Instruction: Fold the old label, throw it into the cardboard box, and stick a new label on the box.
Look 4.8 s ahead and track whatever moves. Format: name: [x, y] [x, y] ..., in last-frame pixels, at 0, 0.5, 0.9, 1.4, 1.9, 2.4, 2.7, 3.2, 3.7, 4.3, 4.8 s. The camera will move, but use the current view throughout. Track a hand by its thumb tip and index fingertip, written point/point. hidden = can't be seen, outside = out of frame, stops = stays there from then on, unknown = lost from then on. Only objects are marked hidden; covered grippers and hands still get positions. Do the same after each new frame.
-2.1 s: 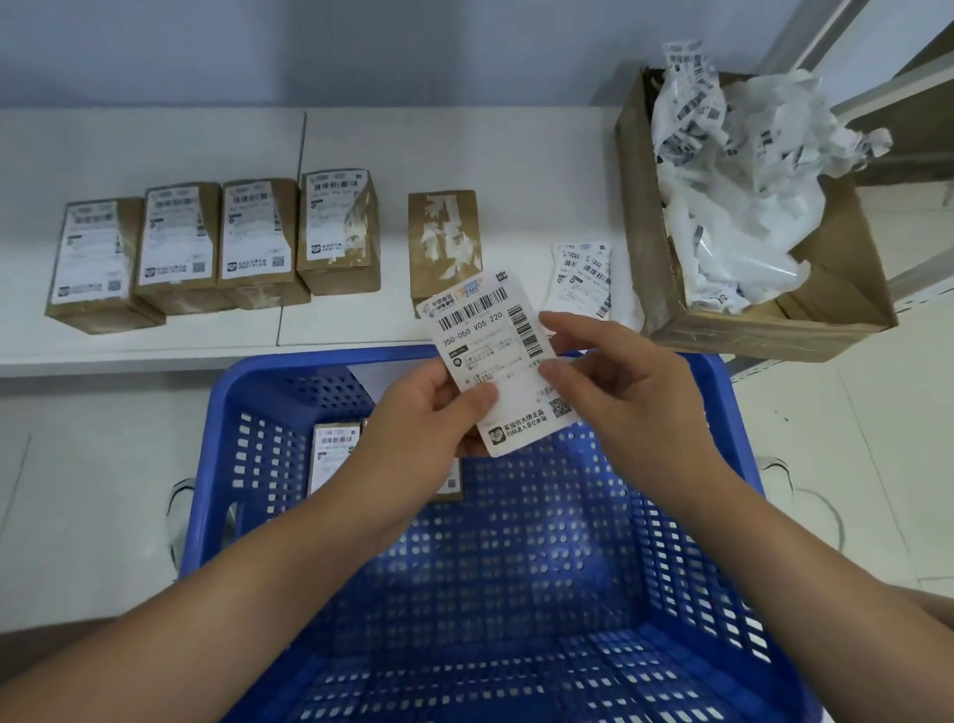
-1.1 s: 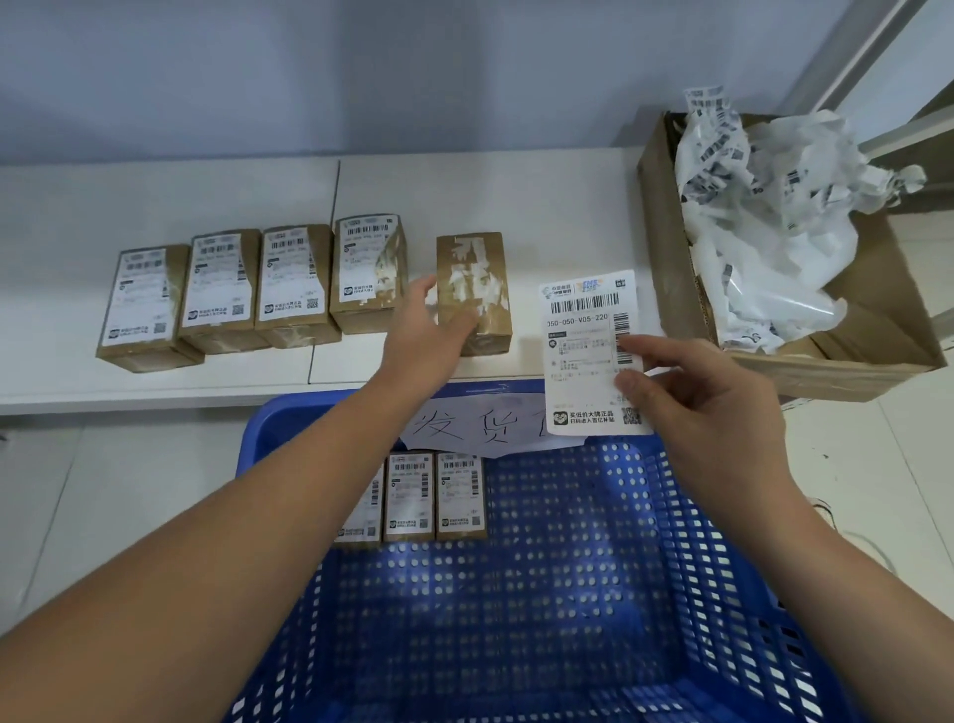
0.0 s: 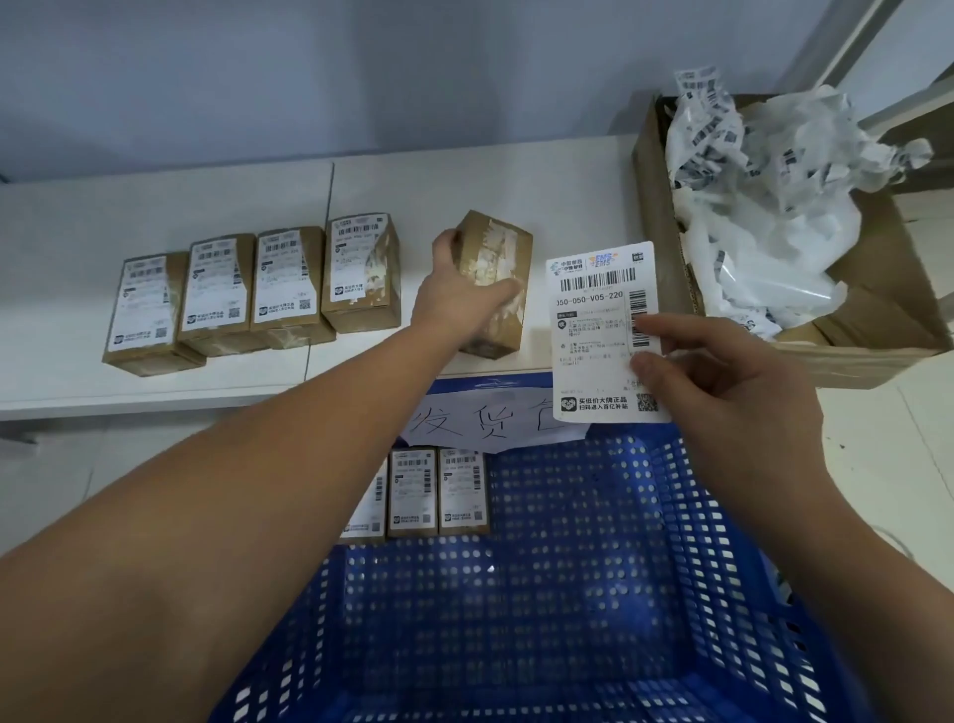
white shipping label: [607, 334] [524, 399] [537, 361] [503, 377] [486, 397] [487, 394] [486, 396] [483, 398] [486, 400] [491, 401] [509, 384]
small brown box with label residue: [492, 283] [411, 463] [440, 396] [463, 394] [460, 398] [465, 397] [464, 398] [462, 400] [462, 403] [468, 402] [483, 390]
left hand: [517, 280]/[457, 232] [383, 405]/[372, 350] [420, 359]/[386, 311] [433, 352]/[411, 304] [419, 351]/[411, 304] [422, 351]/[415, 304] [421, 356]/[416, 305] [426, 363]/[422, 307] [436, 364]/[420, 308] [454, 374]/[421, 311] [491, 448]/[442, 308]
right hand: [642, 354]/[642, 322] [556, 435]/[562, 397] [563, 405]/[576, 373] [525, 426]/[546, 381] [510, 447]/[526, 398] [510, 444]/[526, 396] [510, 444]/[525, 400] [508, 447]/[522, 400] [508, 446]/[523, 401] [506, 443]/[525, 402] [526, 421]/[543, 384]

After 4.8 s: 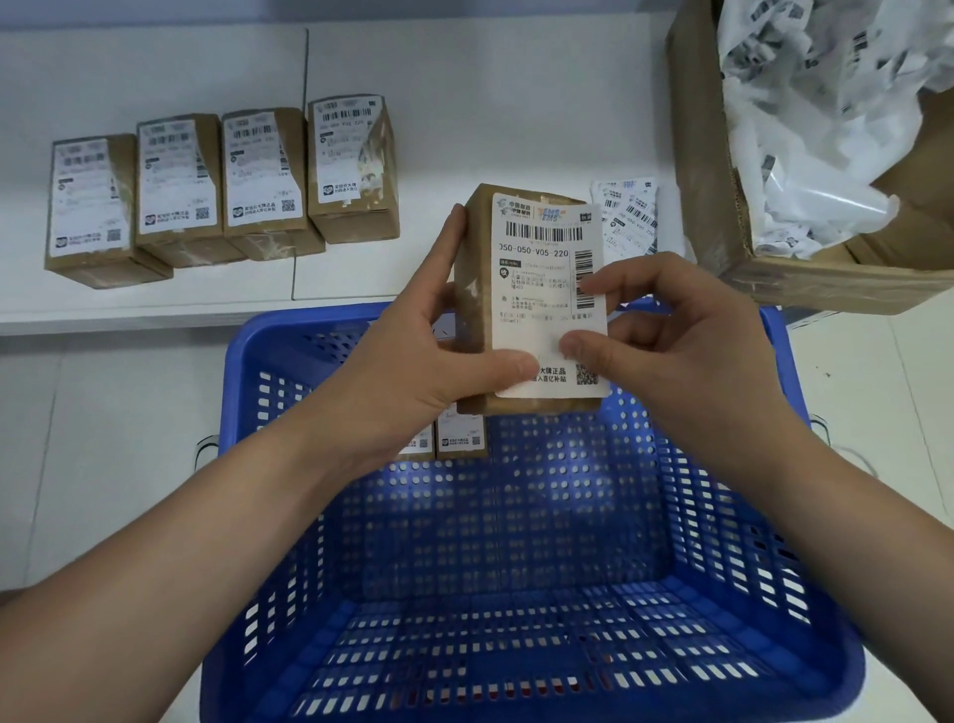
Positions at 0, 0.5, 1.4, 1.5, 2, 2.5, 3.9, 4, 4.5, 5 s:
white shipping label: [549, 297] [543, 298] [506, 323] [500, 327] [509, 326] [507, 315] [542, 403] [539, 391] [537, 377] [527, 349]
small brown box with label residue: [529, 300] [529, 303] [489, 324] [485, 328] [491, 326] [490, 315] [538, 394] [534, 384] [534, 372] [525, 346]
left hand: [525, 369]/[467, 203] [537, 340]/[446, 196] [445, 223]/[435, 220] [432, 213]/[435, 228] [504, 286]/[436, 223] [496, 264]/[433, 214] [569, 349]/[532, 265] [561, 331]/[525, 256] [536, 305]/[506, 249] [524, 280]/[486, 235]
right hand: [568, 339]/[591, 297] [565, 344]/[585, 297] [530, 375]/[539, 328] [522, 381]/[529, 337] [536, 339]/[540, 317] [545, 317]/[582, 270] [560, 301]/[576, 300] [575, 291]/[575, 288] [606, 273]/[586, 261] [556, 337]/[579, 237]

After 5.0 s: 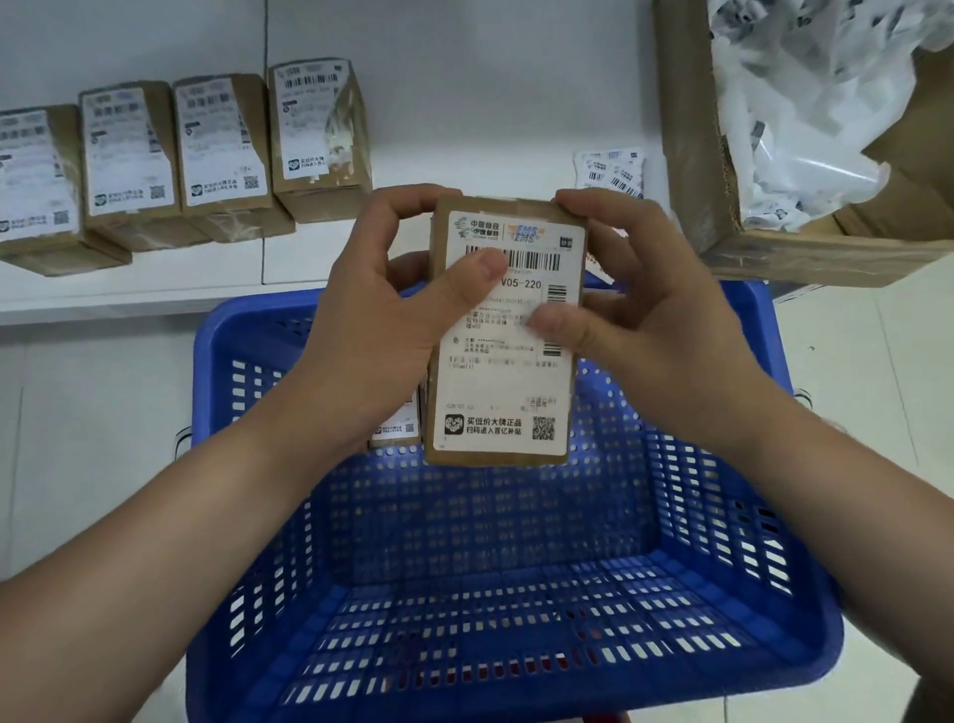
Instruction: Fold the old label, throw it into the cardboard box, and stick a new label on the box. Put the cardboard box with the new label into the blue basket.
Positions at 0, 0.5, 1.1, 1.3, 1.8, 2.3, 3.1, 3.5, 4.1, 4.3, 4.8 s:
white shipping label: [507, 334] [499, 327] [548, 263] [548, 260] [538, 279] [551, 317] [593, 337] [542, 386] [505, 389] [502, 399] [498, 394]
small brown box with label residue: [504, 331] [496, 324] [546, 266] [547, 258] [537, 277] [550, 315] [567, 354] [532, 392] [502, 393] stops
left hand: [500, 260]/[460, 211] [489, 250]/[446, 207] [543, 337]/[485, 157] [537, 350]/[479, 149] [519, 366]/[479, 175] [527, 406]/[519, 208] [577, 553]/[536, 333] [462, 331]/[470, 270] [454, 289]/[465, 254] stops
right hand: [537, 320]/[559, 212] [493, 428]/[519, 223] [532, 375]/[577, 177] [561, 291]/[586, 162] [561, 363]/[583, 184] [605, 310]/[644, 227] [540, 444]/[619, 328] [501, 432]/[553, 373] [470, 412]/[520, 369] [482, 410]/[506, 379] [482, 412]/[506, 357]

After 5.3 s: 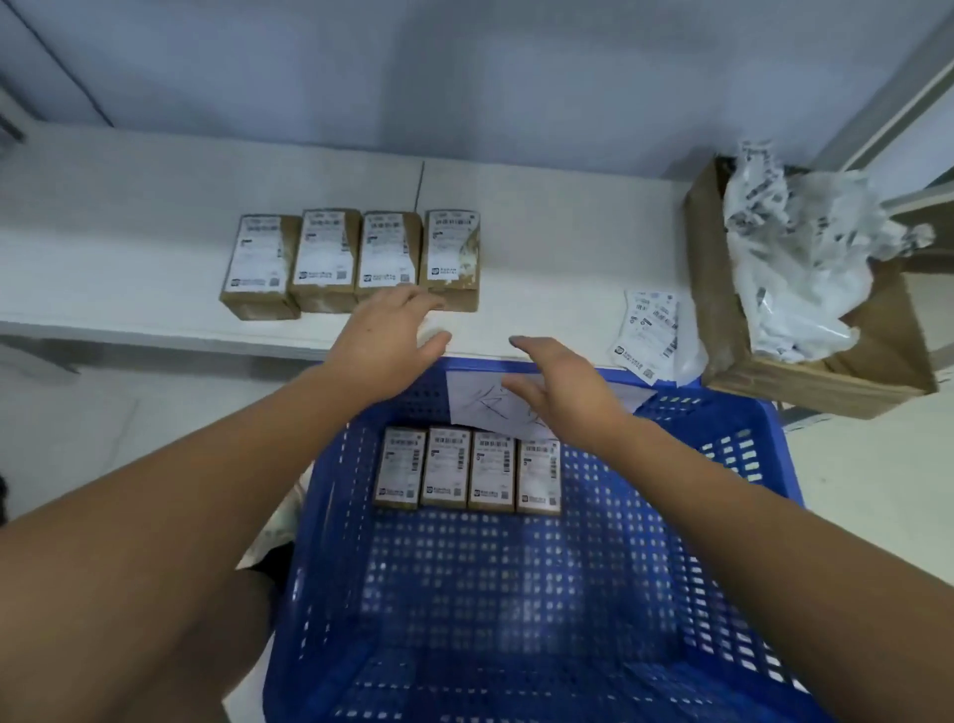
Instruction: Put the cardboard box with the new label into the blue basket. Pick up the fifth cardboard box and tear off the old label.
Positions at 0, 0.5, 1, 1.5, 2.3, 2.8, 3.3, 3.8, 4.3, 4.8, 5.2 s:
small brown box with torn label: [450, 259] [454, 251] [460, 247] [552, 264] [654, 280] stops
small brown box with torn label: [389, 256] [394, 255] [402, 262] [442, 260] [546, 353] [625, 408] [619, 359] [606, 351] [592, 338] [592, 343] [599, 336]
torn white shipping label: [385, 250] [394, 252] [400, 256] [433, 251] [539, 344] [620, 396] [613, 354] [607, 344] [605, 332] [606, 336] [616, 329]
left hand: [445, 329]/[439, 295] [432, 290]/[399, 214] [437, 305]/[416, 229] [469, 313]/[472, 241] [606, 428]/[590, 325] [639, 490]/[596, 361] [615, 372]/[574, 286] [602, 351]/[563, 272] [609, 365]/[580, 272] [614, 364]/[579, 271] [631, 394]/[583, 282]
right hand: [505, 378]/[515, 337] [422, 263]/[471, 233] [433, 260]/[470, 231] [527, 287]/[567, 254] [630, 354]/[647, 296] [663, 437]/[695, 363] [661, 389]/[676, 313] [633, 400]/[630, 359] [625, 398]/[626, 388] [640, 395]/[630, 401] [639, 399]/[637, 398]

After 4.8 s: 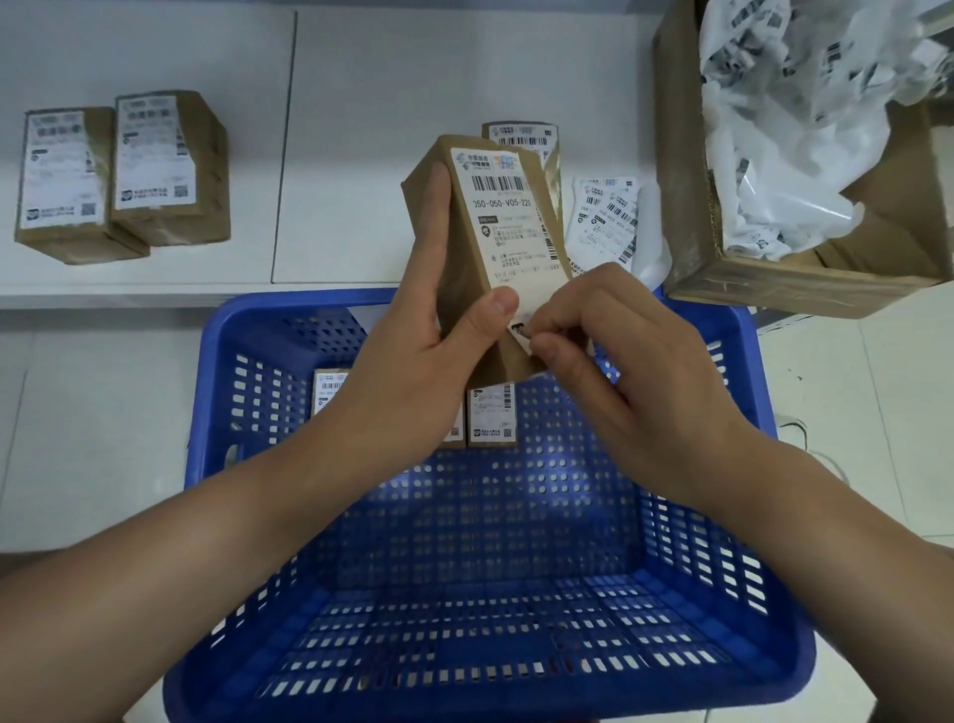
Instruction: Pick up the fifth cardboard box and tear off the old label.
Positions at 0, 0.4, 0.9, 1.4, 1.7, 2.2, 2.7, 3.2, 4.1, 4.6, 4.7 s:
small brown box with torn label: [493, 258] [502, 246] [515, 255] [489, 247] [519, 270] [508, 254] [522, 274] [545, 295] [549, 306] [561, 287] [560, 289]
torn white shipping label: [511, 246] [527, 234] [538, 249] [516, 248] [552, 260] [539, 247] [559, 271] [580, 293] [584, 308] [598, 292] [597, 293]
left hand: [509, 291]/[441, 146] [534, 333]/[454, 165] [514, 349]/[476, 176] [511, 333]/[458, 164] [543, 361]/[505, 196] [516, 343]/[485, 167] [537, 367]/[509, 199] [538, 385]/[529, 206] [545, 405]/[547, 231] [550, 388]/[540, 200] [553, 389]/[535, 199]
right hand: [549, 333]/[538, 340] [551, 337]/[550, 335] [553, 337]/[550, 342] [549, 325]/[538, 314] [528, 340]/[537, 342] [552, 311]/[567, 326] [533, 311]/[551, 302] [566, 310]/[577, 322] [561, 300]/[584, 312] [585, 271]/[602, 296] [581, 271]/[594, 290]

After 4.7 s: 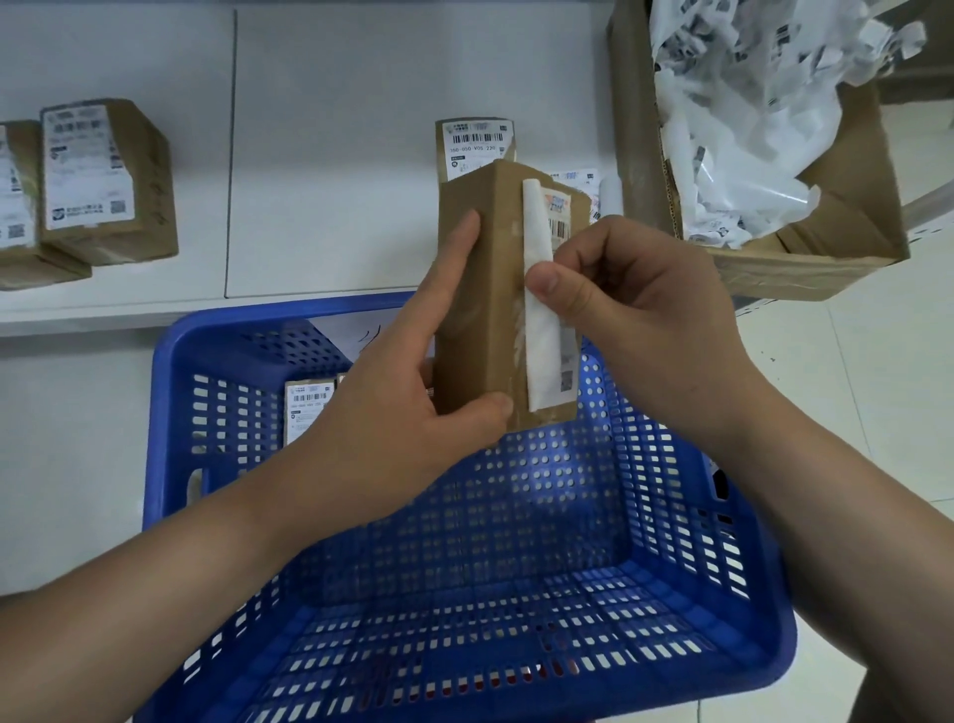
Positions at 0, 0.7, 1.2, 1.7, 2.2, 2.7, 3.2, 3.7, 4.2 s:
small brown box with torn label: [510, 294] [494, 335] [494, 347] [486, 344] [480, 335] [474, 330] [457, 280] [477, 301] [464, 289]
torn white shipping label: [550, 295] [532, 323] [528, 341] [521, 344] [527, 329] [522, 319] [489, 265] [513, 270] [517, 272]
left hand: [512, 397]/[475, 201] [506, 342]/[421, 165] [459, 303]/[464, 230] [469, 322]/[480, 232] [461, 289]/[464, 210] [444, 284]/[441, 210] [492, 309]/[375, 163] [512, 323]/[379, 166] [471, 323]/[391, 146]
right hand: [533, 274]/[548, 292] [517, 328]/[533, 333] [514, 327]/[534, 337] [507, 333]/[498, 317] [528, 292]/[555, 310] [526, 288]/[517, 309] [513, 310]/[526, 315] [523, 303]/[529, 302] [535, 301]/[547, 318]

